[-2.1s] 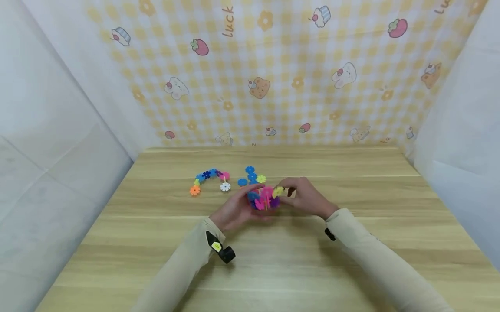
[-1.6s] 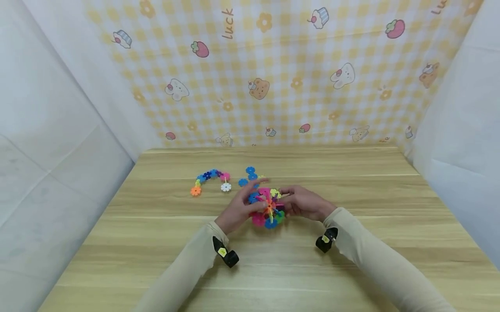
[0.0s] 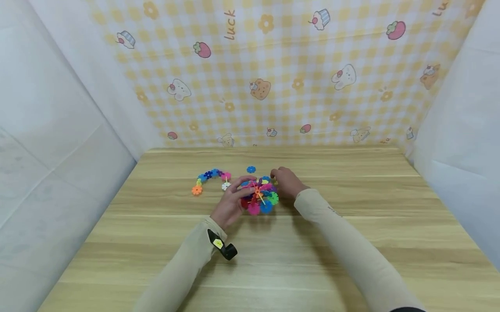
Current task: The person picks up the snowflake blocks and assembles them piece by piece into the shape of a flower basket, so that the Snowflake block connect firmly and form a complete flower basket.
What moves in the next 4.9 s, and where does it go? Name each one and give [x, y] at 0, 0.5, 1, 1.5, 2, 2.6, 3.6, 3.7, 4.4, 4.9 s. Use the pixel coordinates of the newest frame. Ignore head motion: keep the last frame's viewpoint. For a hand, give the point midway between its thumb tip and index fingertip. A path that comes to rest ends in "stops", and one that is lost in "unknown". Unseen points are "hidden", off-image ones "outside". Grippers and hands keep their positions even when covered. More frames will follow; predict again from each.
multicolored snowflake block basket: [259, 197] [259, 196] [257, 195] [260, 196] [260, 194] [244, 182] [249, 187] stops
yellow snowflake block: [265, 182] [269, 182] [274, 182] [275, 186] [275, 184] [257, 167] [260, 170] [260, 170] [264, 170] [263, 172]
blue snowflake block: [266, 179] [266, 179] [266, 179] [266, 179] [266, 179] [264, 179] [274, 187] [273, 183] [266, 178] [266, 178]
left hand: [251, 184] [252, 183] [250, 182] [255, 184] [259, 183] [236, 170] [243, 172] [243, 172] [249, 174] [252, 176]

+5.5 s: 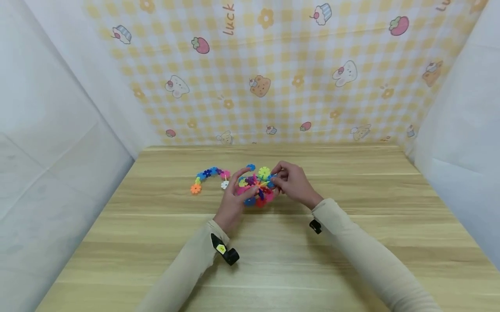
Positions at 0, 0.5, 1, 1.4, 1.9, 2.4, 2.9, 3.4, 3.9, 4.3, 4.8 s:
multicolored snowflake block basket: [255, 190] [259, 198] [249, 197] [243, 194] [235, 183] [237, 183] [240, 185] [246, 187] [250, 190] [252, 190] [244, 189]
yellow snowflake block: [264, 172] [256, 177] [244, 176] [236, 174] [225, 166] [227, 166] [231, 167] [237, 170] [242, 172] [245, 171] [235, 171]
blue snowflake block: [272, 180] [266, 182] [256, 180] [249, 176] [236, 165] [239, 165] [242, 167] [248, 169] [253, 172] [255, 171] [246, 171]
red snowflake block: hidden hidden hidden hidden [249, 189] [260, 188] [266, 194] [265, 177] [262, 177] [264, 178] [256, 177]
left hand: [251, 177] [252, 189] [242, 189] [236, 185] [227, 176] [229, 176] [232, 178] [239, 181] [243, 183] [247, 183] [237, 182]
right hand: [268, 178] [261, 177] [251, 175] [250, 175] [249, 190] [255, 195] [263, 197] [261, 179] [259, 176] [259, 180] [256, 179]

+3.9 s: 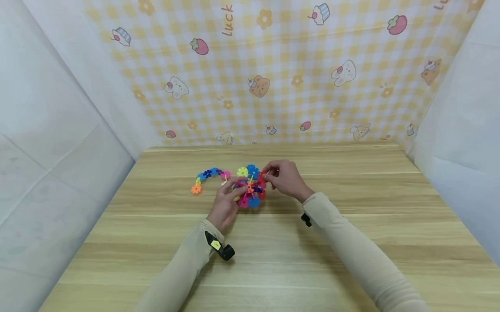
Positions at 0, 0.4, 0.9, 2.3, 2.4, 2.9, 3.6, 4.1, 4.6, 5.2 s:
multicolored snowflake block basket: [250, 190] [252, 190] [244, 189] [238, 180] [242, 181] [254, 184] [259, 183] [236, 181] [228, 179] [236, 179]
yellow snowflake block: [242, 172] [245, 171] [236, 171] [228, 166] [232, 167] [246, 170] [250, 170] [224, 170] [216, 168] [223, 168]
blue snowflake block: [253, 172] [255, 171] [247, 171] [239, 165] [243, 166] [257, 168] [259, 167] [234, 166] [225, 164] [233, 163]
red snowflake block: [263, 177] [264, 178] [256, 177] [249, 169] [252, 170] [266, 172] [269, 170] [244, 169] [236, 165] [243, 165]
yellow snowflake block: hidden hidden hidden [264, 193] [266, 185] [271, 181] [273, 177] [249, 176] [241, 173] [249, 173]
left hand: [244, 183] [247, 183] [237, 182] [231, 175] [234, 177] [249, 180] [258, 180] [228, 177] [218, 175] [227, 176]
right hand: [259, 176] [259, 179] [256, 179] [260, 193] [262, 186] [268, 179] [271, 175] [262, 179] [250, 188] [260, 191]

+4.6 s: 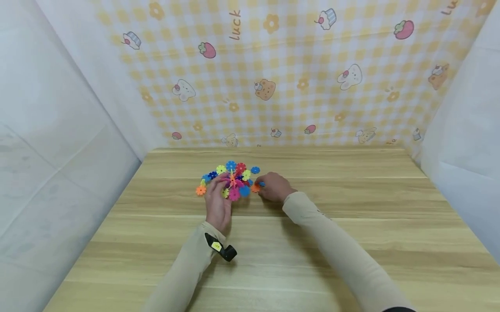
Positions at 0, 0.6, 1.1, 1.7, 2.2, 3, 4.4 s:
multicolored snowflake block basket: [233, 181] [241, 181] [246, 182] [245, 180] [249, 179] [250, 178] [243, 178]
yellow snowflake block: [221, 170] [228, 170] [234, 169] [234, 168] [236, 167] [239, 166] [230, 167]
blue snowflake block: [230, 166] [238, 165] [244, 165] [244, 165] [246, 164] [249, 162] [240, 163]
red snowflake block: [241, 167] [248, 167] [253, 168] [254, 166] [256, 165] [258, 164] [249, 164]
yellow snowflake block: [246, 175] [254, 175] [259, 175] [259, 174] [262, 171] [264, 170] [256, 170]
orange snowflake block: [255, 188] [264, 193] [266, 189] [259, 187] [257, 180] [257, 180] [250, 180]
left hand: [223, 177] [232, 177] [236, 177] [236, 176] [239, 174] [242, 174] [238, 176]
right hand: [254, 190] [265, 194] [265, 191] [258, 189] [256, 183] [254, 183] [254, 199]

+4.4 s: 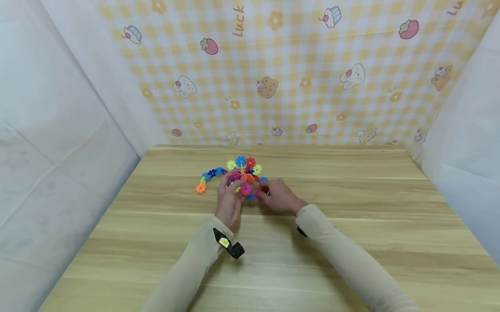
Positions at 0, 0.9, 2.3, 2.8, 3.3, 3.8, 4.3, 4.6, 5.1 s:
pink snowflake block: [259, 195] [268, 184] [264, 179] [264, 181] [264, 182] [264, 177] [264, 178] [263, 177] [262, 173]
left hand: [239, 174] [243, 174] [243, 171] [248, 174] [248, 176] [246, 171] [249, 173] [247, 171] [238, 168]
right hand: [254, 197] [263, 191] [260, 183] [261, 185] [260, 186] [262, 177] [261, 180] [262, 178] [258, 212]

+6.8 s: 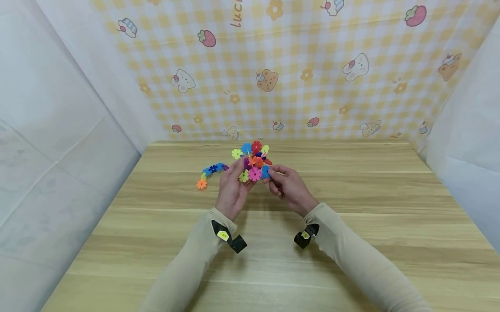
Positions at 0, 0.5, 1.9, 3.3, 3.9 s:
multicolored snowflake block basket: [252, 163] [250, 165] [252, 169] [253, 173] [258, 176]
yellow snowflake block: [237, 153] [234, 156] [237, 156] [236, 170] [242, 171]
blue snowflake block: [247, 149] [244, 149] [248, 153] [240, 160] [245, 163]
red snowflake block: [257, 146] [254, 148] [258, 155] [250, 156] [256, 160]
yellow snowflake block: [265, 150] [262, 153] [267, 161] [261, 158] [267, 161]
orange snowflake block: [258, 161] [256, 166] [256, 170] [260, 169] [265, 173]
pink snowflake block: [265, 160] [262, 164] [263, 171] [269, 166] [275, 171]
blue snowflake block: [266, 172] [264, 173] [264, 178] [268, 175] [273, 181]
right hand: [266, 171] [264, 171] [270, 180] [271, 190] [279, 194]

